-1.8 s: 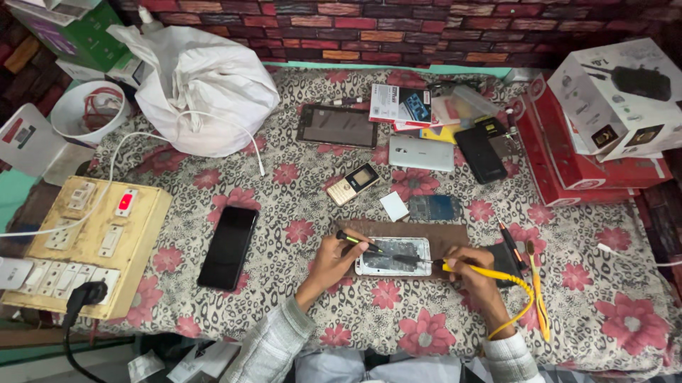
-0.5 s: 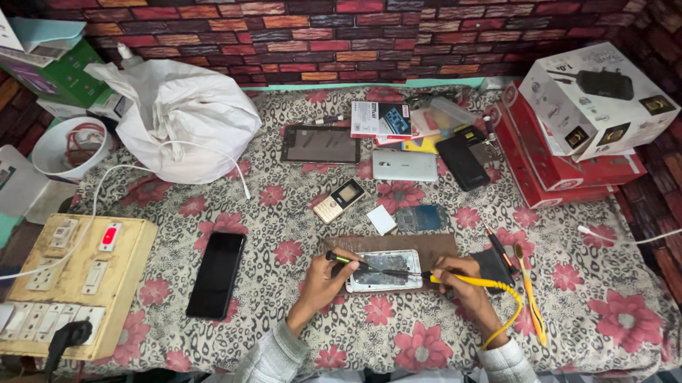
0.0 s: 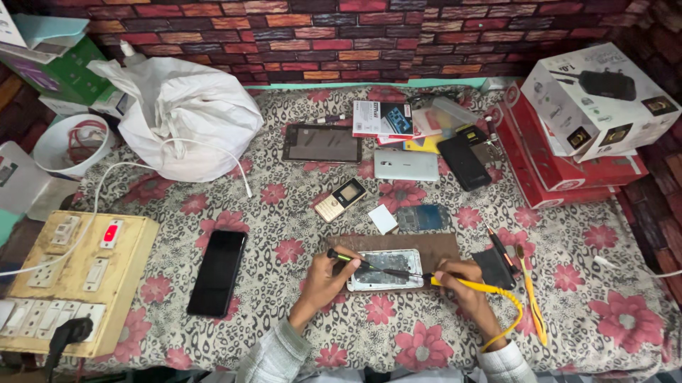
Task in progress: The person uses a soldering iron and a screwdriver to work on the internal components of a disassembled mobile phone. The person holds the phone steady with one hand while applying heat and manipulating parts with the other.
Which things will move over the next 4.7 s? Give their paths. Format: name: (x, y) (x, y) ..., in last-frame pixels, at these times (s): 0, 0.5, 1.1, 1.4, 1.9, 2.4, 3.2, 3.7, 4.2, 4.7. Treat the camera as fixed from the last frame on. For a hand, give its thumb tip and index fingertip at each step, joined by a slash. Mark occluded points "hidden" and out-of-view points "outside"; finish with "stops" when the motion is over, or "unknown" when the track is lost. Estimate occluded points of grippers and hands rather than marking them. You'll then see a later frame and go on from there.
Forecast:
right hand: (439, 274)/(441, 283) (440, 274)/(440, 282) (445, 273)/(440, 277) (446, 278)/(442, 281) (446, 277)/(444, 284) (446, 275)/(445, 282) (445, 277)/(441, 280) (443, 277)/(440, 271) (444, 279)/(442, 268) (449, 278)/(448, 281)

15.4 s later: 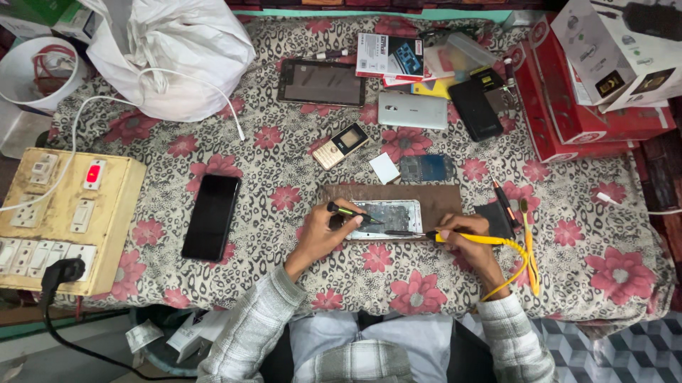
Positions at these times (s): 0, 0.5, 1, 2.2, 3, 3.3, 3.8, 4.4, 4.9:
yellow soldering iron: (447, 237) (449, 238) (445, 237) (454, 238) (461, 236) (462, 236) (458, 235) (446, 237) (446, 236)
right hand: (444, 233)/(441, 235) (448, 234)/(445, 237) (442, 233)/(440, 235) (454, 234)/(450, 235) (465, 236)/(458, 232) (465, 235)/(460, 232) (458, 233)/(453, 231) (443, 231)/(439, 232) (445, 231)/(438, 232)

